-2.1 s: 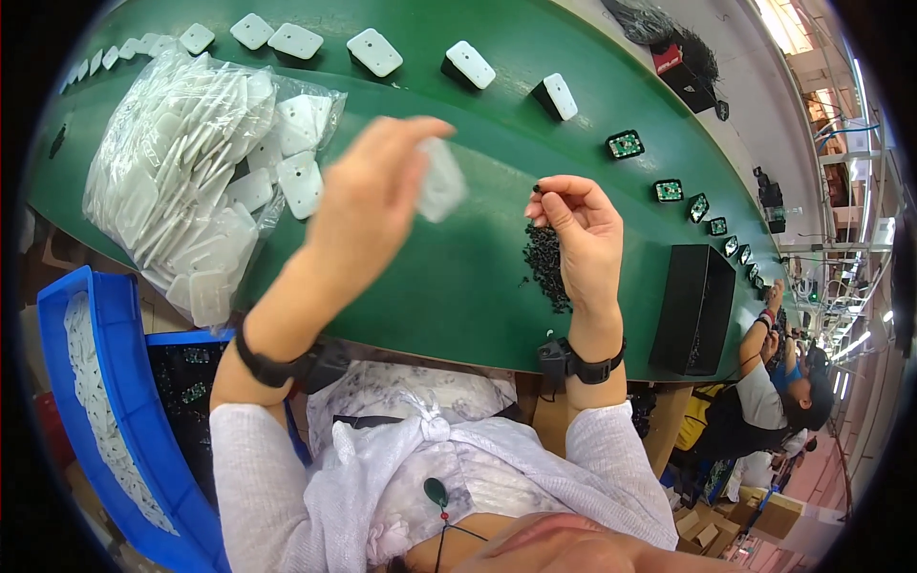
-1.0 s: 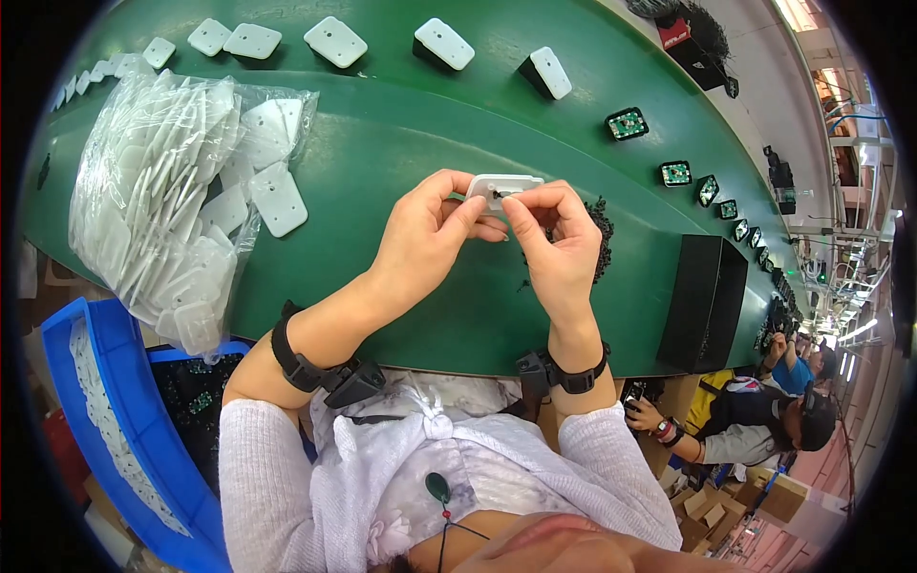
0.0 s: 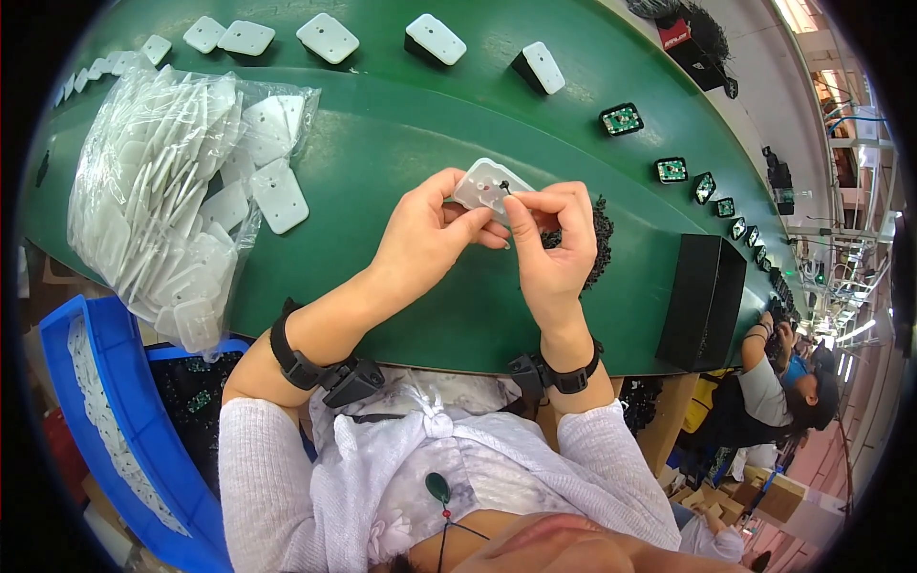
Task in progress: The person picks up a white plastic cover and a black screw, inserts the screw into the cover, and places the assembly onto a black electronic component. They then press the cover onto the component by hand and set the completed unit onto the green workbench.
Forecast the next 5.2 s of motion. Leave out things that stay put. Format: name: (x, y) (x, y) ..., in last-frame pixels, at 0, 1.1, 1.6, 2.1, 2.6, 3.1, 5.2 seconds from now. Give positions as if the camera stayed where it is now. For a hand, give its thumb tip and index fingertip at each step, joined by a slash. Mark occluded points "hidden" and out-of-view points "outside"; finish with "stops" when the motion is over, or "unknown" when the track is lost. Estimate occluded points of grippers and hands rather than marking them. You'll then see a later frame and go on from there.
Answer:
white plastic cover: (491, 188) (502, 192) (454, 178) (429, 195) (445, 213) stops
black electronic component: (620, 119) (620, 119) (620, 119) (596, 115) (502, 175) stops
small black screw: (504, 185) hidden (441, 175) (421, 190) (442, 213) hidden hidden
left hand: (485, 205)/(489, 190) (493, 204)/(497, 202) (420, 160)/(423, 150) (423, 164)/(424, 154) (416, 228)/(451, 177) (416, 223)/(443, 179) (409, 219)/(445, 177)
right hand: (507, 203)/(518, 199) (498, 211)/(521, 195) (546, 154)/(558, 141) (601, 92)/(611, 94) (521, 191)/(520, 155) (472, 217)/(452, 210) (462, 213)/(465, 209)

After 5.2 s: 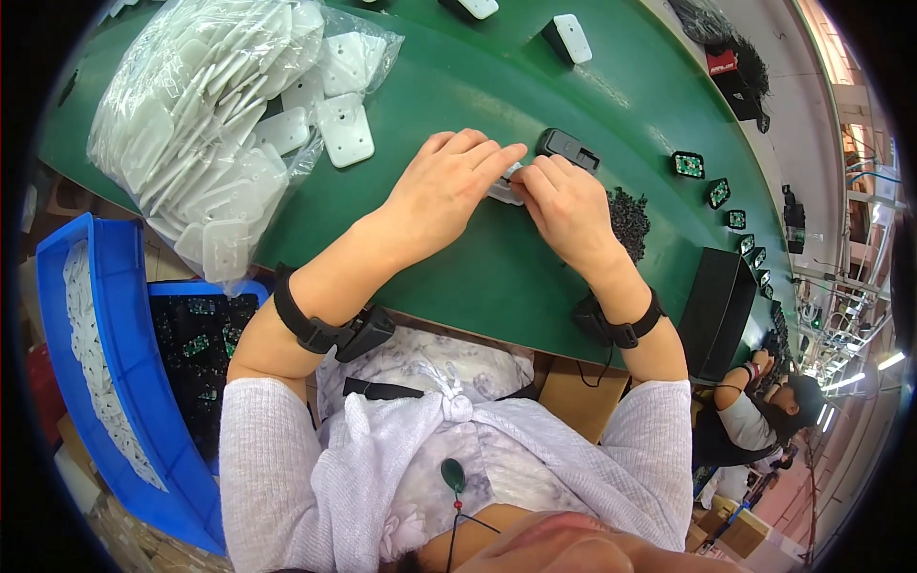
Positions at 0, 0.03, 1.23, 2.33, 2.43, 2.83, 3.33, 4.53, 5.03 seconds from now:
white plastic cover: (506, 186) (506, 186) (503, 188) (514, 163) (524, 152) (527, 122) (533, 139) (455, 135) (459, 142)
black electronic component: (688, 165) (688, 165) (688, 165) (688, 165) (688, 165) (688, 165) (688, 165) (659, 137) (559, 124)
small black screw: hidden hidden hidden hidden hidden (537, 128) (525, 144) (453, 126) (461, 131)
left hand: (472, 180)/(517, 146) (472, 180)/(517, 146) (473, 182)/(514, 145) (507, 161)/(516, 131) (529, 147)/(516, 127) (506, 118)/(512, 118) (522, 147)/(521, 145) (451, 97)/(454, 97) (460, 112)/(450, 94)
right hand: (522, 185)/(527, 181) (522, 185)/(527, 181) (515, 172)/(519, 161) (597, 175)/(602, 170) (596, 174)/(600, 167) (541, 140)/(550, 142) (533, 152)/(535, 152) (662, 152)/(660, 129) (547, 134)/(562, 106)

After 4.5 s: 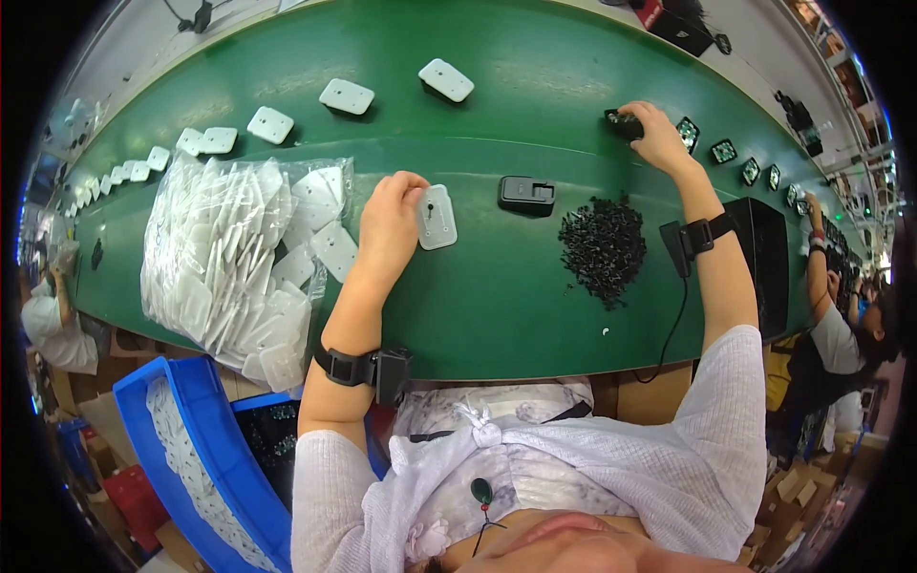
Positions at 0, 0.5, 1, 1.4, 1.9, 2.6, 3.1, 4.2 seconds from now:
white plastic cover: (436, 216) (439, 226) (435, 245) (406, 280) (411, 267) (418, 248) (483, 154) (504, 116)
white plastic cover: (335, 249) (335, 249) (335, 249) (335, 249) (335, 249) (335, 249) (335, 249) (427, 250)
black electronic component: (623, 125) (497, 180) (499, 310) (454, 261) (432, 264) (415, 228) (480, 124) (493, 127)
small black screw: (430, 211) (437, 212) (449, 228) hidden hidden hidden hidden hidden
left hand: (416, 187)/(420, 186) (428, 197)/(414, 185) (434, 251)/(434, 203) (413, 266)/(398, 212) (410, 275)/(428, 241) (444, 243)/(427, 231) (405, 250)/(379, 216) (414, 249)/(419, 232)
right hand: (637, 135)/(624, 113) (502, 187)/(505, 154) (511, 323)/(499, 283) (488, 270)/(467, 236) (468, 270)/(447, 245) (468, 206)/(460, 179) (514, 133)/(506, 98) (606, 196)/(612, 186)

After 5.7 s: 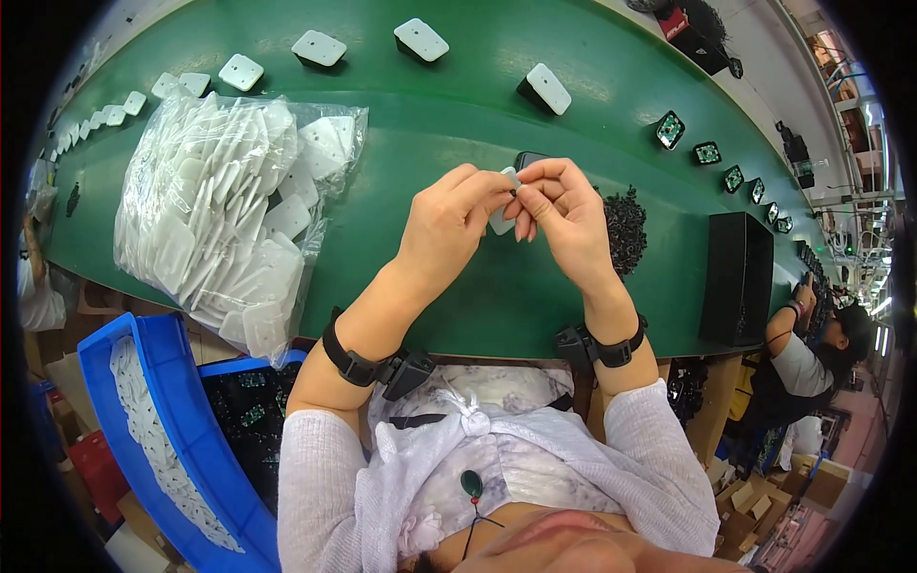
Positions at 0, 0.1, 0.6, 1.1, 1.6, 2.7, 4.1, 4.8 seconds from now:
white plastic cover: (503, 203) (505, 205) (510, 199) (522, 175) (516, 183) (479, 250) (475, 235) (578, 107)
black electronic component: (532, 159) (532, 159) (532, 159) (532, 159) (532, 159) (552, 170) (469, 211) (575, 83)
small black screw: (513, 192) (514, 193) (513, 187) (511, 186) hidden (472, 237) hidden hidden
left hand: (498, 194)/(507, 183) (500, 197)/(510, 189) (501, 193)/(511, 182) (505, 193)/(508, 190) (504, 193)/(503, 197) (476, 243)/(468, 209) (461, 249)/(445, 227) (318, 221)/(320, 195)
right hand: (524, 186)/(524, 174) (524, 188)/(524, 176) (527, 191)/(535, 185) (521, 189)/(524, 189) (520, 190)/(540, 186) (563, 186)/(564, 148) (496, 231)/(484, 190) (577, 103)/(577, 75)

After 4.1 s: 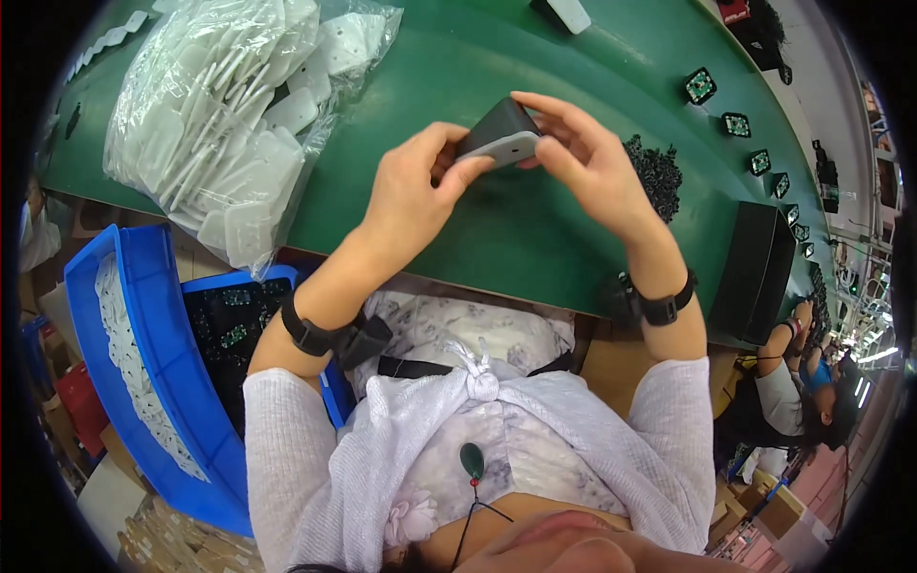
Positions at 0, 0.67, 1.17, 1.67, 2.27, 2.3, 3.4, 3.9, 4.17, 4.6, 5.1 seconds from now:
white plastic cover: (500, 150) (627, 49) (622, 39) (614, 27) stops
white plastic cover: hidden hidden hidden hidden hidden hidden (534, 114) (516, 103) (525, 109) (540, 125) (585, 143)
black electronic component: (496, 125) (627, 26) (607, 41) (602, 34) stops
pile of black screws: (653, 179) (653, 179) (653, 179) (653, 179) (670, 208) (664, 198) (669, 212) (687, 204) (696, 203) (703, 218) hidden
left hand: (479, 168)/(464, 142) (323, 119)/(328, 91) (297, 134)/(299, 93) (290, 124)/(299, 87) (330, 106)/(382, 56) (333, 111)/(387, 61) (529, 84)/(533, 80) (511, 79)/(511, 69) (526, 89)/(531, 77) (538, 104)/(535, 100) (575, 127)/(573, 121)
right hand: (523, 151)/(514, 108) (625, 46)/(628, 21) (618, 31)/(616, 22) (488, 150)/(462, 107) (621, 171)/(622, 137) (622, 172)/(625, 138) (658, 140)/(666, 117) (612, 209)/(625, 178) (665, 204)/(673, 194) (673, 207)/(679, 214) (690, 186)/(702, 200)

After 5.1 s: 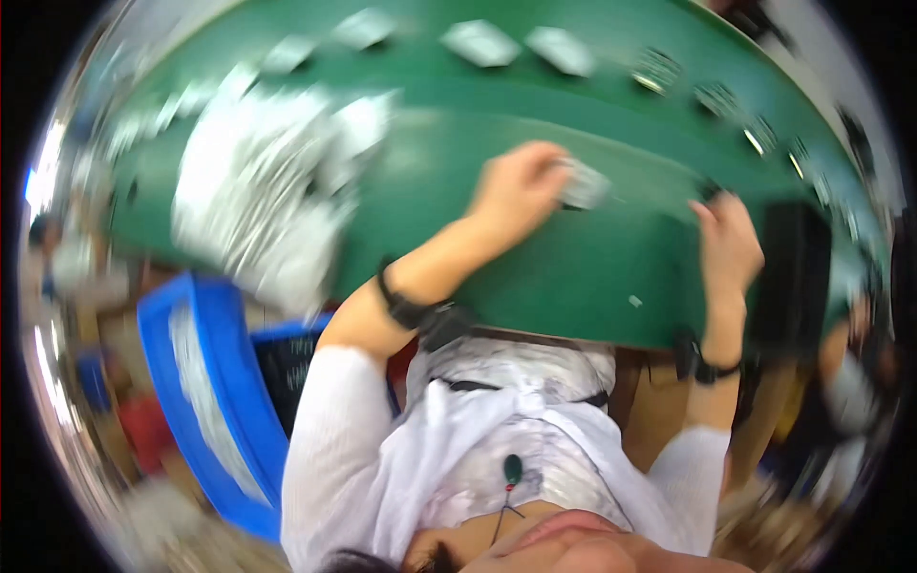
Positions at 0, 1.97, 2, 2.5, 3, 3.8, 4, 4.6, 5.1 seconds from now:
white plastic cover: (579, 183) (537, 149) (536, 148) (544, 174) (544, 155) (543, 151) (542, 154) (583, 154) (530, 152)
small black screw: hidden (570, 146) (579, 140) (564, 143) (537, 163) (544, 159) hidden hidden hidden
left hand: (565, 170)/(565, 164) (529, 166)/(529, 160) (529, 167)/(529, 161) (537, 179)/(538, 181) (527, 169)/(534, 162) (528, 151)/(533, 147) (524, 159)/(525, 155) (559, 168)/(557, 162) (500, 134)/(501, 125)
right hand: (700, 200)/(716, 212) (579, 157)/(583, 154) (588, 150)/(592, 147) (574, 155)/(580, 150) (548, 173)/(555, 173) (556, 160)/(578, 142) (541, 168)/(559, 151) (575, 160)/(598, 167) (543, 163)/(554, 161)

